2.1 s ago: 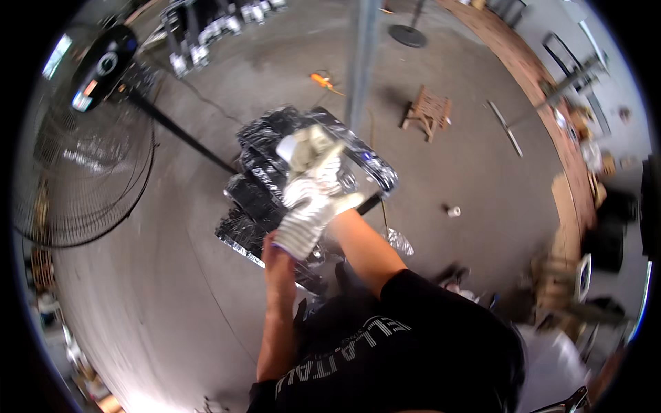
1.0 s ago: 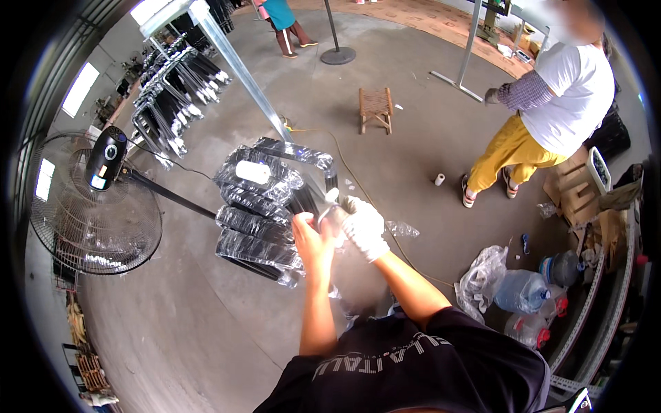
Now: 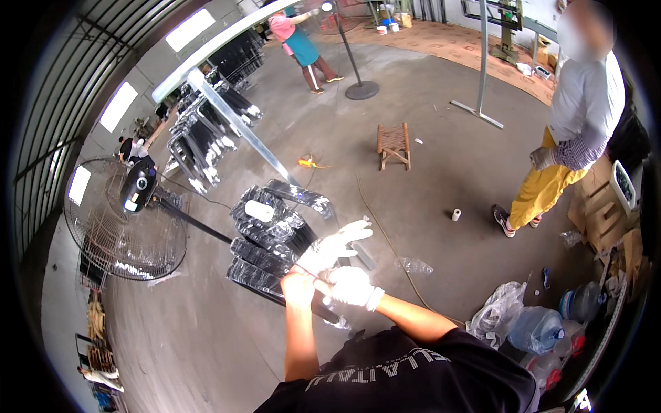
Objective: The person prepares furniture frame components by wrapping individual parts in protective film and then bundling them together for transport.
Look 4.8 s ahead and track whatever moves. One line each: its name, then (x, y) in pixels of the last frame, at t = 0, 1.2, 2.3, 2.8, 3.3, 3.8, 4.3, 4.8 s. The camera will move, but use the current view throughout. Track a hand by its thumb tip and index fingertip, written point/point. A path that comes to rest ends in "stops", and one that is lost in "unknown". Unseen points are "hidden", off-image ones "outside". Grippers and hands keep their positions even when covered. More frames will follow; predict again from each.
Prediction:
left hand: (301, 275)/(312, 253) (304, 225)/(325, 207) (324, 249)/(326, 233) (351, 279)/(341, 266) (347, 297)/(341, 286) (361, 300)/(361, 277) (342, 310)/(340, 311) (349, 295)/(349, 293)
right hand: (318, 286)/(324, 283) (325, 279)/(333, 265) (345, 268)/(347, 265) (336, 286)/(339, 282) (337, 310)/(339, 306) (322, 322)/(313, 311) (352, 282)/(354, 285) (354, 266)/(353, 268)

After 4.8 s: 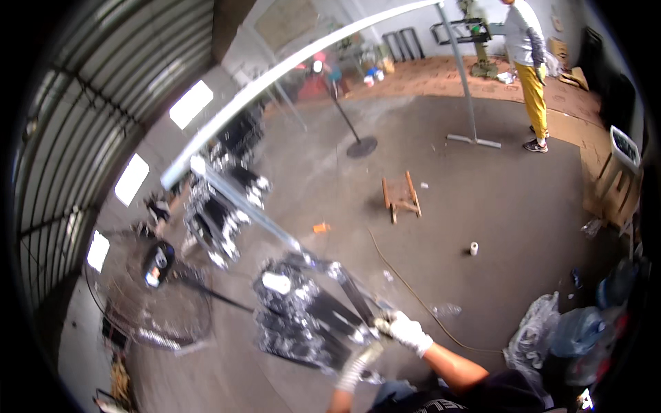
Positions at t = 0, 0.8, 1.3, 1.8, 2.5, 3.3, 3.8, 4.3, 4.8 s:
white roll of wrapping film: (276, 282) (282, 285) (268, 279) (290, 257) hidden hidden hidden hidden hidden
left hand: (376, 350)/(377, 348) (299, 295)/(279, 280) (276, 284)/(272, 280) (294, 258)/(296, 255) (462, 304)/(470, 293) (594, 293)/(598, 292) unknown
right hand: (372, 323)/(373, 325) (359, 301)/(365, 299) (325, 274)/(325, 275) (339, 288)/(343, 286) (498, 311)/(495, 304) (612, 287)/(609, 286) unknown

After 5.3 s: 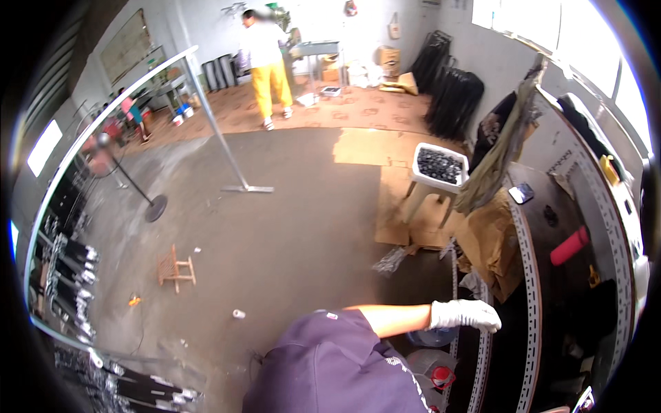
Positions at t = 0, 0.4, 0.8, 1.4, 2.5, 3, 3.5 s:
roll of round blue stickers: hidden hidden hidden hidden (201, 227) (195, 209) (211, 239)
left hand: (494, 324)/(498, 328) (400, 271)/(412, 272) (290, 275)/(301, 271) (215, 253)/(220, 247) (206, 240)/(216, 242) (192, 212)/(196, 210) (216, 230)/(212, 227)
right hand: (509, 346)/(512, 347) (455, 318)/(457, 320) (294, 266)/(294, 263) (226, 258)/(223, 256) (203, 206)/(200, 209) (201, 212)/(203, 207) (219, 242)/(222, 243)

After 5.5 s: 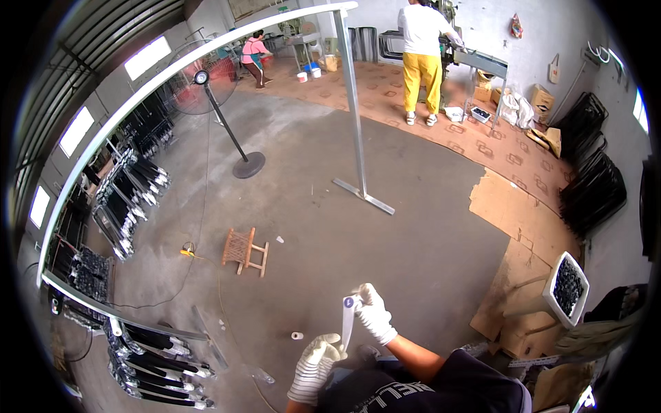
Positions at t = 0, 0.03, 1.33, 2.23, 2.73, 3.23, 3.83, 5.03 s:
roll of round blue stickers: (349, 315) (352, 314) (225, 376) (202, 360) (204, 332) (203, 348) (214, 322) (142, 378)
left hand: (319, 344)/(332, 339) (320, 344)/(333, 339) outside (181, 374)/(186, 361) (194, 375)/(204, 368) (185, 364)/(190, 354) (205, 381)/(210, 365) (144, 382)/(135, 371)
right hand: (351, 300)/(355, 294) (353, 299)/(357, 294) (221, 376)/(220, 376) (195, 368)/(197, 364) (202, 332)/(202, 334) (196, 351)/(197, 349) (214, 320)/(211, 320) (142, 374)/(140, 369)

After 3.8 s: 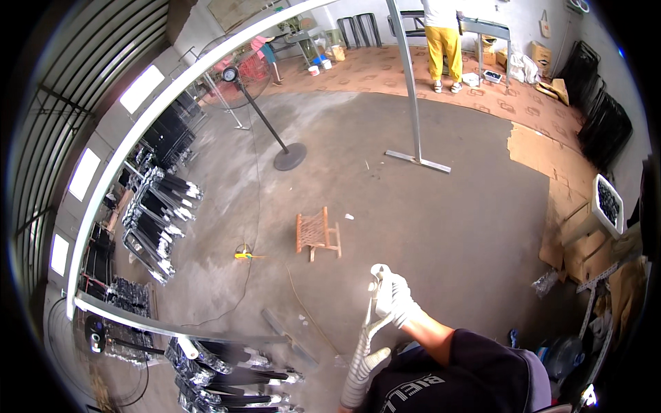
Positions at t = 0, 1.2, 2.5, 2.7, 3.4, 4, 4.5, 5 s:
roll of round blue stickers: (378, 274) (299, 393) (197, 394) (197, 390) (190, 395) (175, 388) (182, 394) (188, 397)
left hand: (383, 355)/(381, 333) (305, 397)/(285, 389) (196, 385)/(194, 384) (195, 380)/(194, 379) (181, 376)/(180, 376) (179, 395)/(173, 388) (187, 400)/(180, 396) (182, 398)/(180, 397)
right hand: (379, 271)/(373, 274) (297, 387)/(294, 380) (195, 390)/(194, 389) (196, 387)/(194, 385) (193, 390)/(185, 387) (174, 388)/(169, 383) (187, 399)/(176, 392) (188, 392)/(180, 389)

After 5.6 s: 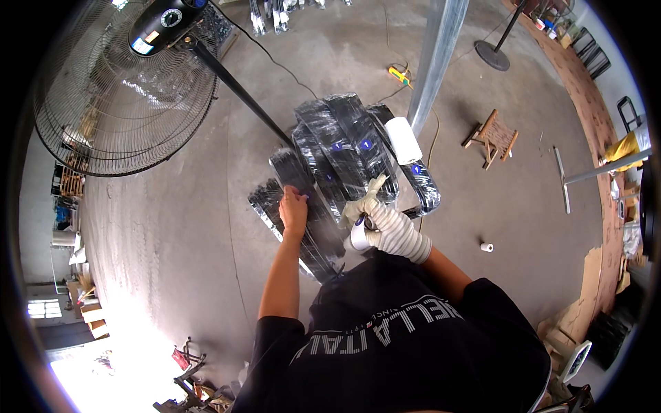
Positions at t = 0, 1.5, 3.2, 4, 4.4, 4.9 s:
roll of round blue stickers: (359, 236) (339, 244) (345, 255) (338, 260) (375, 232) (410, 229)
left hand: (306, 196)/(294, 192) (333, 246)/(327, 227) (298, 232)/(291, 231) (294, 231)/(272, 225) (329, 242)/(328, 230) (360, 245)/(360, 222)
right hand: (355, 232)/(352, 218) (333, 247)/(317, 207) (329, 245)/(321, 233) (330, 248)/(312, 234) (373, 222)/(365, 190) (416, 210)/(405, 186)

